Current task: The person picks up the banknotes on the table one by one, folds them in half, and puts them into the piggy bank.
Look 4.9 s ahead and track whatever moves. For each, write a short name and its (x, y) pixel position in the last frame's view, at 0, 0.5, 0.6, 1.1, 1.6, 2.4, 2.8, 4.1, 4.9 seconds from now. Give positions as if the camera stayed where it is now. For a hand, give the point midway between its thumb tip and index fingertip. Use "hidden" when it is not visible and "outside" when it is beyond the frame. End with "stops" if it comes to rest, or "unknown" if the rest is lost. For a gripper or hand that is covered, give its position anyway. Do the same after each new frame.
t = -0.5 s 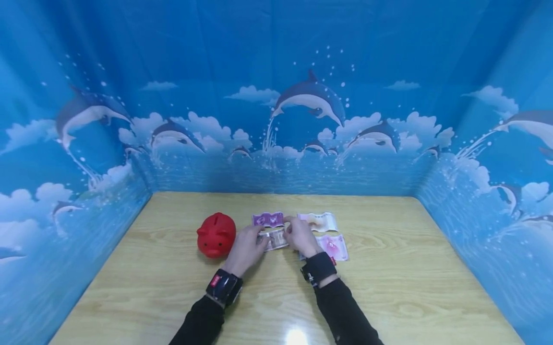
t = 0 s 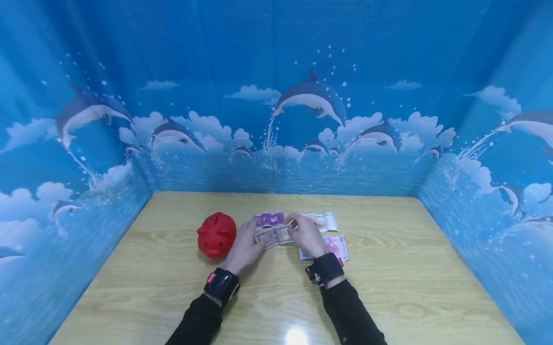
small gray-brown banknote: (276, 236) (273, 234) (273, 232) (274, 226) (276, 221) (271, 217) (271, 218) (269, 223) (272, 224)
left hand: (263, 228) (261, 230) (262, 230) (264, 227) (270, 221) (275, 226) (276, 226) (266, 221) (273, 223)
right hand: (285, 227) (285, 227) (284, 225) (279, 223) (276, 217) stops

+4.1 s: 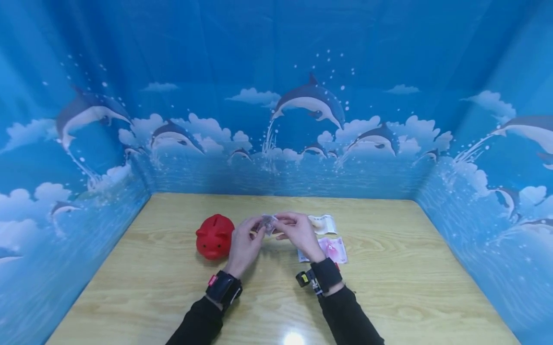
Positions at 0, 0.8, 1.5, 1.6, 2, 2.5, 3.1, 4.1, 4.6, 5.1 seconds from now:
right hand: (272, 220) (271, 218) (272, 216) (271, 217) (272, 218) (271, 220) (270, 222) (272, 218) (265, 218) (261, 222)

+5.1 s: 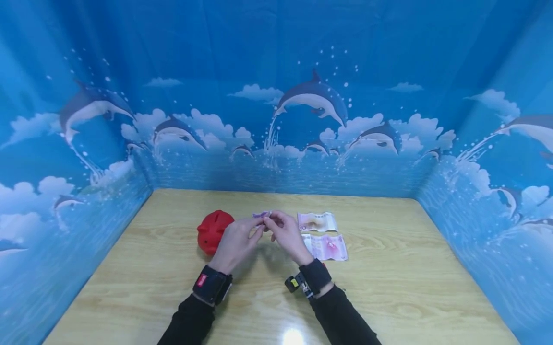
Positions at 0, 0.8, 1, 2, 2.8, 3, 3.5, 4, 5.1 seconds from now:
small gray-brown banknote: (264, 218) (253, 223) (247, 224) (236, 218) (226, 211) (225, 210) (221, 209) (217, 210) hidden
left hand: (265, 223) (241, 224) (236, 225) (219, 224) stops
right hand: (262, 219) (249, 224) (244, 224) (231, 219) (219, 214) (218, 212) (214, 212) (211, 214) (208, 214)

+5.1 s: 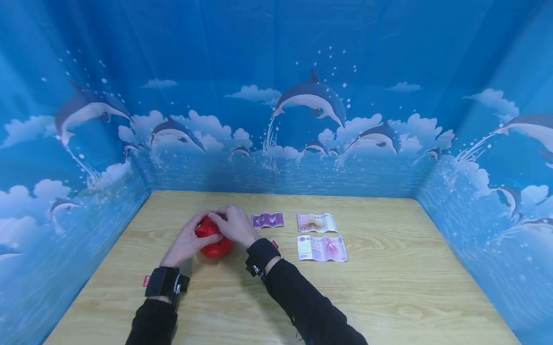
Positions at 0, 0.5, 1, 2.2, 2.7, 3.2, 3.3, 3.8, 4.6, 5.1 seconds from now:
right hand: (206, 216) (207, 217) (207, 216) (211, 217) (212, 218) (212, 220) (213, 219) (223, 221) (259, 229) (282, 227)

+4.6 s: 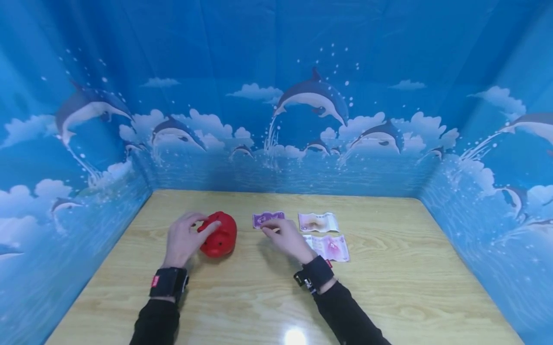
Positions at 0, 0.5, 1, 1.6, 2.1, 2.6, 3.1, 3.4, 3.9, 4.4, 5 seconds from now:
large pink banknote: (326, 248) (326, 248) (326, 248) (326, 248) (326, 248) (323, 248) (316, 250) (311, 253) (305, 252) (295, 242) (289, 231)
left hand: (212, 221) (215, 222) (232, 225) (257, 234) (275, 235) (281, 242) (281, 247) (281, 248) (282, 238) (278, 237) (272, 227)
right hand: (260, 228) (283, 227) (304, 224) (317, 228) (328, 231) (327, 237) (327, 241) (324, 242) (316, 236) (309, 230) (304, 219)

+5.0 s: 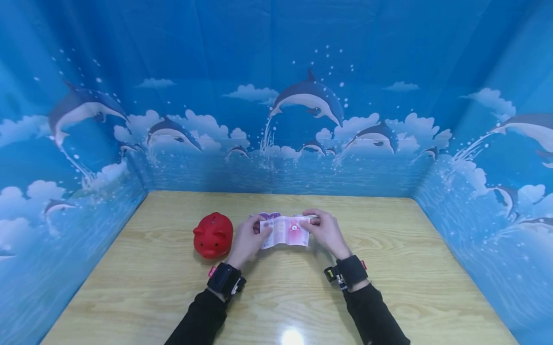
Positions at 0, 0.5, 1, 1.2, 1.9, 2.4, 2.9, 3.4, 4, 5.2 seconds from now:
large pink banknote: (285, 231) (282, 228) (283, 222) (285, 220) (283, 214) (286, 219) (282, 221) (278, 225) (278, 224) (280, 219)
left hand: (268, 227) (271, 221) (277, 220) (280, 218) (289, 227) (286, 224) (272, 214) (271, 221) (275, 222) (281, 222)
right hand: (300, 219) (294, 220) (291, 214) (289, 212) (286, 211) (289, 213) (287, 214) (283, 217) stops

